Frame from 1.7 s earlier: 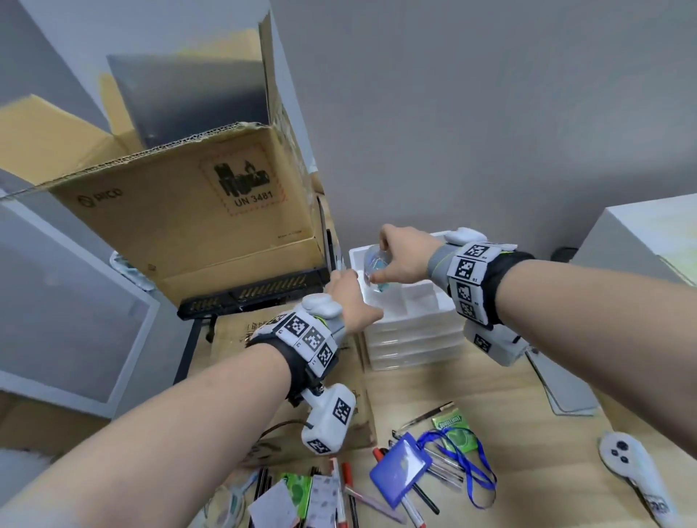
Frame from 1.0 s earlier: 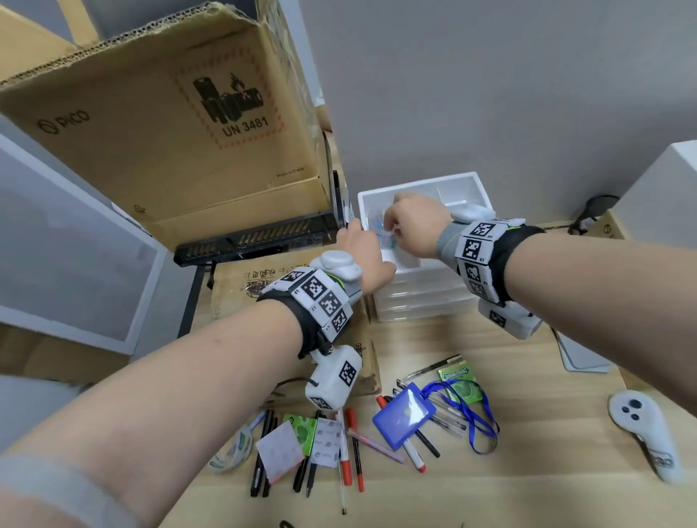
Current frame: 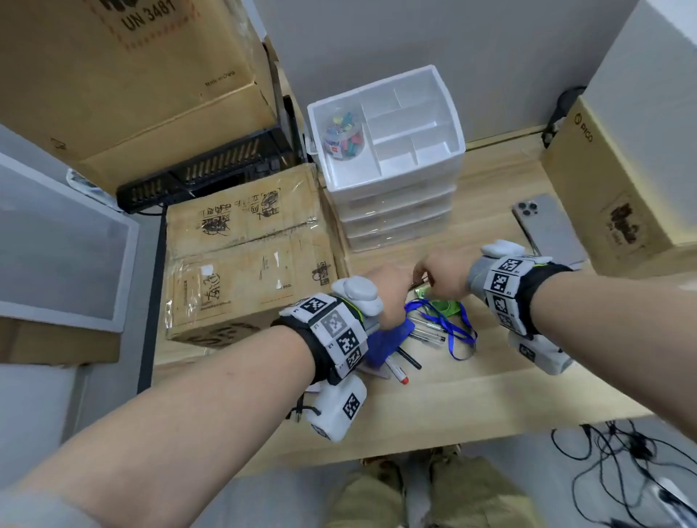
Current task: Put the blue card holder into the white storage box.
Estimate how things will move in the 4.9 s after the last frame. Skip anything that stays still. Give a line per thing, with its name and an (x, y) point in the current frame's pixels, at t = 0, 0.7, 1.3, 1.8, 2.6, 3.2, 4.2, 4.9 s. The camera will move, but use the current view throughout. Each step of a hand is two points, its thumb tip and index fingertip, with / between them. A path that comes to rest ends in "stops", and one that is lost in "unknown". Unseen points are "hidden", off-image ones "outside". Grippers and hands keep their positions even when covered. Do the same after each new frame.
blue card holder with lanyard: (388, 340) (403, 326) (401, 230) (376, 254) (357, 194) (359, 131) (289, 121) (337, 177)
left hand: (391, 304)/(398, 300) (391, 319)/(396, 312) (397, 212)/(389, 212) (382, 223)/(350, 172) (361, 178)/(352, 181) (351, 108)/(357, 115) (261, 92)/(265, 124) (330, 136)/(322, 169)
right hand: (428, 295)/(417, 283) (413, 304)/(413, 303) (422, 183)/(416, 178) (403, 206)/(386, 170) (387, 156)/(384, 163) (381, 131)/(381, 155) (307, 174)/(329, 194) (360, 90)/(368, 101)

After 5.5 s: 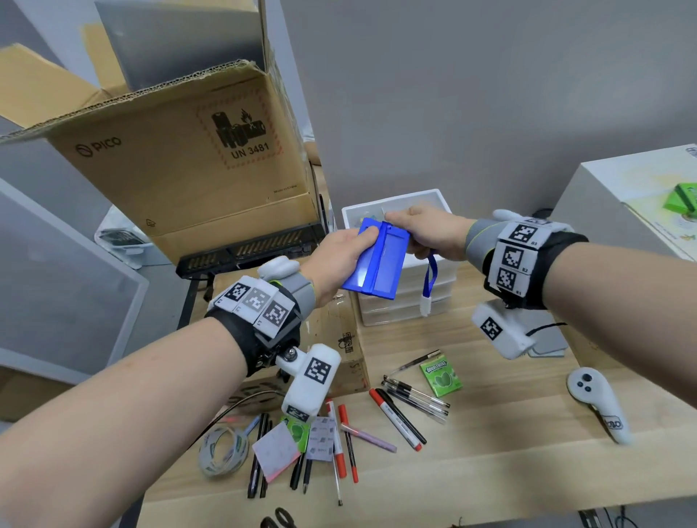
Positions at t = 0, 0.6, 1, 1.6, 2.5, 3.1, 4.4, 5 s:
blue card holder with lanyard: (378, 259) (348, 231) (348, 268) (361, 279) (373, 270) (375, 275) (396, 264) (413, 220)
left hand: (378, 228)/(383, 248) (330, 212)/(322, 231) (346, 243)/(337, 265) (364, 255)/(357, 275) (371, 261)/(367, 261) (370, 271)/(373, 278) (393, 275)/(384, 254) (380, 258)/(360, 228)
right hand: (384, 218)/(403, 232) (351, 274)/(363, 294) (347, 276)/(367, 289) (359, 279)/(372, 273) (373, 267)/(383, 247) (377, 272)/(374, 250) (401, 257)/(395, 238) (433, 205)/(417, 208)

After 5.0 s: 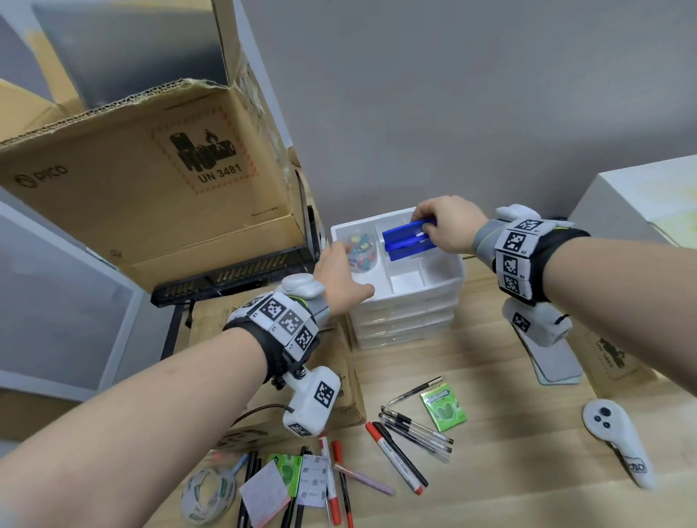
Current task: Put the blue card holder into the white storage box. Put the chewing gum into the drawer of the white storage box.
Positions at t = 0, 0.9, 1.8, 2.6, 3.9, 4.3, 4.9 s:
green chewing gum pack: (443, 406) (443, 406) (435, 400) (371, 451) (412, 464) (462, 444) (417, 359)
left hand: (372, 288)/(350, 253) (391, 311)/(391, 294) (365, 484)/(364, 485) (272, 490)/(278, 459) (406, 509)/(412, 437) (426, 442)/(454, 434) (377, 296)/(369, 279)
right hand: (432, 225)/(414, 228) (433, 261)/(420, 243) (428, 422)/(451, 392) (379, 470)/(387, 460) (409, 435)/(396, 446) (437, 413)/(424, 423) (413, 350)/(410, 344)

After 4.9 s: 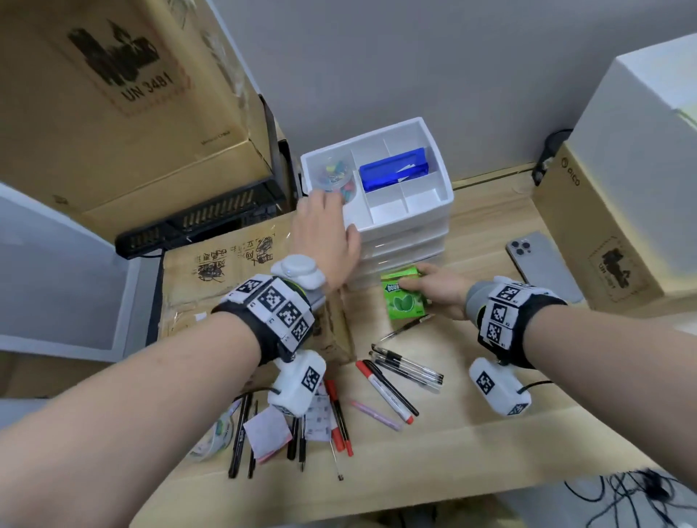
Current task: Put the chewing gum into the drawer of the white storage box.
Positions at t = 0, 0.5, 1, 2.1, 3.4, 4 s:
green chewing gum pack: (403, 294) (384, 273) (408, 332) (383, 274) (395, 268) (395, 272)
clear plastic drawer: (401, 255) (399, 251) (393, 287) stops
left hand: (351, 226)/(342, 208) (327, 221)/(321, 197) (328, 223)/(319, 195) (325, 224)/(314, 187) stops
right hand: (399, 285)/(396, 280) (388, 273)/(380, 260) (405, 322)/(397, 324) (397, 263)/(399, 267) (386, 290)/(418, 294) (392, 321)/(398, 321)

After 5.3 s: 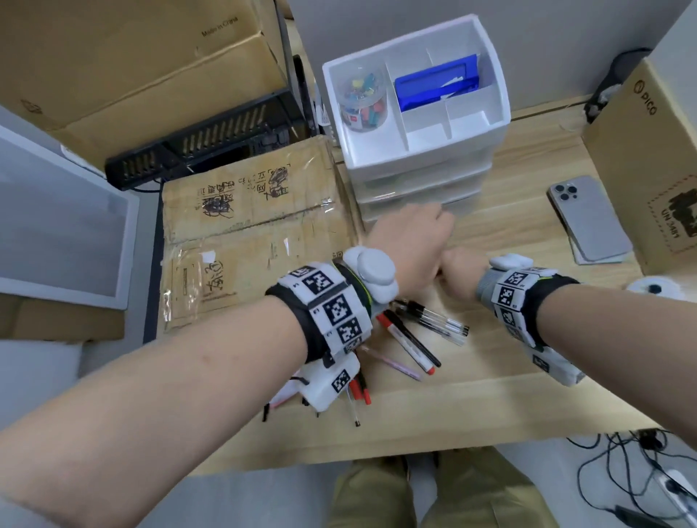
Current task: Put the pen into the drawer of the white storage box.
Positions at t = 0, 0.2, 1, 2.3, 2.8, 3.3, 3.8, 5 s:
bunch of red and black pens: (423, 329) (445, 342) (440, 301) (393, 332) (365, 354) (343, 353) (340, 350) (366, 340)
small white printed card: (334, 366) (334, 366) (334, 366) (334, 366) (334, 366) (327, 365) (325, 364) (317, 359)
left hand: (432, 242)/(433, 231) (429, 315)/(438, 304) (402, 338)/(409, 331) (358, 357)/(364, 339) (322, 377)/(306, 368) (318, 386)/(306, 369) (319, 383)/(306, 374) (327, 376)/(316, 385)
right hand: (450, 274)/(443, 274) (454, 300)/(451, 292) (450, 317)/(456, 308) (413, 361)/(410, 353) (384, 373)/(391, 361) (350, 369)/(363, 359) (343, 369)/(359, 362) (385, 357)/(395, 349)

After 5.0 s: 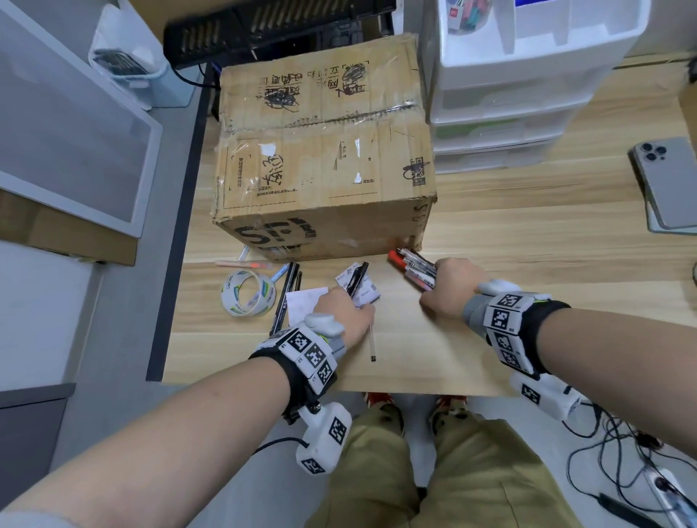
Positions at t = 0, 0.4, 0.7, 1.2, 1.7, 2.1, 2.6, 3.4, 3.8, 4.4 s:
clear plastic drawer: (492, 159) (492, 159) (492, 159) (492, 159) (492, 159) (481, 154) (466, 148) (516, 139) (523, 123) (523, 123)
bunch of red and black pens: (416, 270) (437, 272) (465, 275) (519, 230) (530, 192) (577, 101) (548, 114) (562, 181) (622, 93) (499, 104)
left hand: (363, 305)/(351, 312) (371, 323)/(365, 326) (417, 307)/(411, 319) (485, 253)/(489, 270) (507, 223)/(505, 237) (531, 134)/(526, 143) (441, 38)/(418, 47) (444, 64)/(451, 66) (436, 68)/(441, 74) (436, 54)/(437, 72)
right hand: (427, 295)/(438, 289) (445, 299)/(460, 293) (462, 298)/(475, 300) (483, 239)/(497, 241) (498, 200)/(507, 201) (528, 111)/(534, 110) (513, 106)/(516, 108) (518, 164)/(523, 167) (563, 111)/(565, 107) (515, 130)/(501, 112)

